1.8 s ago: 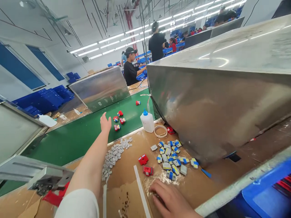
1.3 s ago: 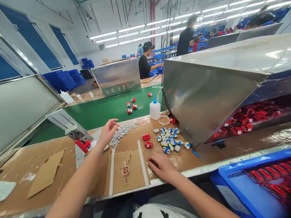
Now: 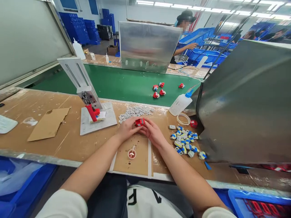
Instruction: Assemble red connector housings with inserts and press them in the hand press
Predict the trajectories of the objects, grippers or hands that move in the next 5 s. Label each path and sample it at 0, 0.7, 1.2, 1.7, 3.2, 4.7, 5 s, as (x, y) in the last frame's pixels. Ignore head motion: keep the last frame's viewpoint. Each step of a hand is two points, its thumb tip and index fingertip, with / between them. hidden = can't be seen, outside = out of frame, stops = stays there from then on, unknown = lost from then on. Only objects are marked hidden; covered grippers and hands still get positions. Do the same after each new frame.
red connector housing: (139, 122) (135, 121) (138, 125) (137, 124) (138, 129) (137, 122) (137, 121)
thin glue applicator stick: (132, 151) (132, 150) (134, 151) (137, 148) (146, 128) (134, 152) (134, 152)
left hand: (141, 127)/(142, 120) (141, 124)/(139, 119) (144, 132)/(143, 121) (142, 131)/(140, 121) (143, 137)/(141, 127) (141, 128)/(139, 119) (141, 128)/(139, 118)
right hand: (144, 122)/(142, 119) (131, 149)/(138, 153) (134, 151)/(142, 153) (137, 146)/(145, 148) (149, 126)/(153, 131) (147, 116)/(150, 117) (144, 123)/(145, 122)

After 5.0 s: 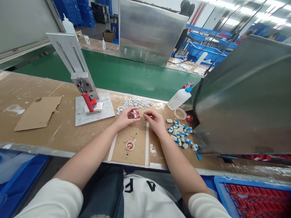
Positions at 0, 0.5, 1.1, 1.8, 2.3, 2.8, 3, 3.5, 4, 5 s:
red connector housing: (135, 114) (136, 116) (136, 117) (137, 119) (136, 118) (137, 120) (138, 121) (137, 121) (138, 118) (138, 118)
small gray insert: (144, 114) (145, 114) (143, 116) (142, 117) (141, 117) (140, 119) (142, 120) (141, 120) (142, 117) (142, 117)
left hand: (140, 120)/(138, 111) (142, 122)/(140, 113) (140, 123)/(139, 114) (142, 125)/(140, 116) (139, 124)/(140, 115) (139, 125)/(141, 116) (140, 126)/(143, 116) (140, 127)/(143, 116) (140, 123)/(141, 113) (140, 124)/(141, 114)
right hand: (143, 115)/(143, 115) (144, 116)/(144, 113) (145, 114)/(141, 114) (143, 116)/(145, 120) (141, 118)/(145, 124) (142, 122)/(141, 124) (142, 121)/(143, 126) (141, 122)/(143, 127) (143, 117)/(143, 118) (142, 118)/(142, 119)

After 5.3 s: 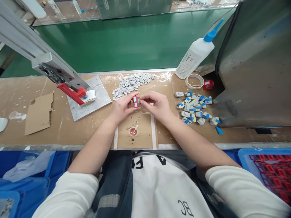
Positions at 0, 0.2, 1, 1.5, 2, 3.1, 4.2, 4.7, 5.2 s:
red connector housing: (135, 102) (136, 102) (135, 103) (135, 102) (134, 103) (134, 101) (135, 101) (135, 101) (137, 96)
left hand: (140, 107)/(139, 94) (140, 108)/(139, 94) (137, 108)/(142, 93) (137, 106)/(140, 91) (135, 108)/(139, 97) (135, 107)/(137, 97) (138, 104)/(139, 98) (137, 106)/(138, 99) (136, 98)/(136, 92)
right hand: (139, 101)/(139, 102) (139, 102)/(139, 102) (137, 107)/(140, 101) (137, 105)/(143, 105) (137, 108)/(136, 111) (136, 107)/(138, 110) (137, 105)/(140, 109) (137, 107)/(141, 110) (136, 102)/(132, 92)

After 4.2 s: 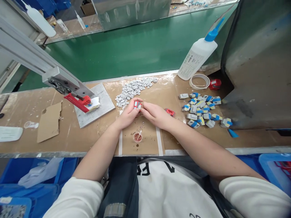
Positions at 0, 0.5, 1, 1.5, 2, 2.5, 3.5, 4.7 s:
red connector housing: (137, 105) (138, 106) (139, 101) (142, 105) (141, 109) (143, 107) (143, 105) (145, 102)
left hand: (141, 108)/(142, 103) (140, 111)/(141, 104) (138, 103)/(138, 97) (145, 111)/(143, 102) (143, 111)/(144, 106) (141, 112)/(143, 106) (141, 110)/(141, 108) (143, 108)/(142, 98)
right hand: (140, 110)/(144, 114) (140, 111)/(144, 114) (138, 107)/(135, 97) (145, 103)/(141, 105) (143, 105)/(137, 108) (142, 111)/(139, 104) (142, 110)/(139, 105) (145, 103)/(141, 100)

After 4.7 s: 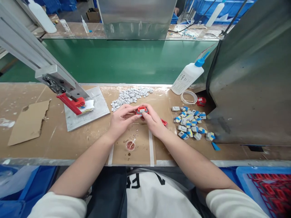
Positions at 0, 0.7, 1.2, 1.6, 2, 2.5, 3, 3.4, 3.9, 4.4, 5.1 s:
red connector housing: (142, 111) (142, 110) (129, 106) (133, 113) (133, 116) (134, 121) (134, 121) (131, 110) (134, 112) (136, 113) (137, 116)
thin glue applicator stick: (132, 144) (132, 144) (132, 144) (132, 144) (132, 144) (132, 144) (132, 144) (132, 143) (131, 144) (131, 141) (144, 112)
left hand: (140, 117)/(139, 107) (139, 115)/(142, 105) (133, 113)/(133, 99) (135, 117)/(136, 106) (134, 120)/(134, 116) (135, 125)/(133, 123) (136, 125)/(135, 120) (137, 117)/(135, 105) (139, 119)/(139, 108) (140, 122)/(139, 108) (141, 125)/(141, 112)
right hand: (142, 112)/(138, 108) (142, 113)/(138, 105) (134, 122)/(139, 119) (137, 116)/(139, 114) (134, 119)/(136, 118) (136, 122)/(139, 125) (138, 121)/(142, 124) (132, 143)/(141, 143) (131, 142)/(137, 141) (133, 136)/(143, 139) (149, 108)/(153, 116)

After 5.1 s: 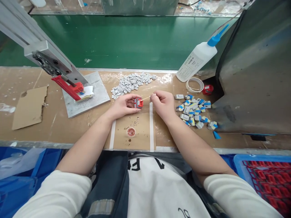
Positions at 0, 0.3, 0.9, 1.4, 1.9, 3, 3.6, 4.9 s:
red connector housing: (138, 103) (137, 103) (138, 102) (138, 101) (137, 102) (134, 92) (130, 93) (134, 91)
thin glue applicator stick: (145, 99) (146, 98) (143, 103) (144, 102) (144, 101) (133, 128) stops
gray, blue and yellow plastic block: hidden hidden hidden hidden hidden (178, 95) (143, 93) hidden
left hand: (142, 113)/(142, 99) (141, 112)/(141, 99) (142, 110)/(141, 98) (142, 110)/(142, 97) (142, 110)/(141, 97) (138, 101)/(135, 86) (136, 100)/(134, 88) (144, 101)/(133, 85)
right hand: (151, 94)/(154, 103) (153, 96)/(158, 103) (147, 101)/(154, 107) (148, 100)/(155, 106) (149, 99)/(156, 105) (174, 97)/(175, 94) (143, 93)/(142, 94) (172, 146)/(169, 144)

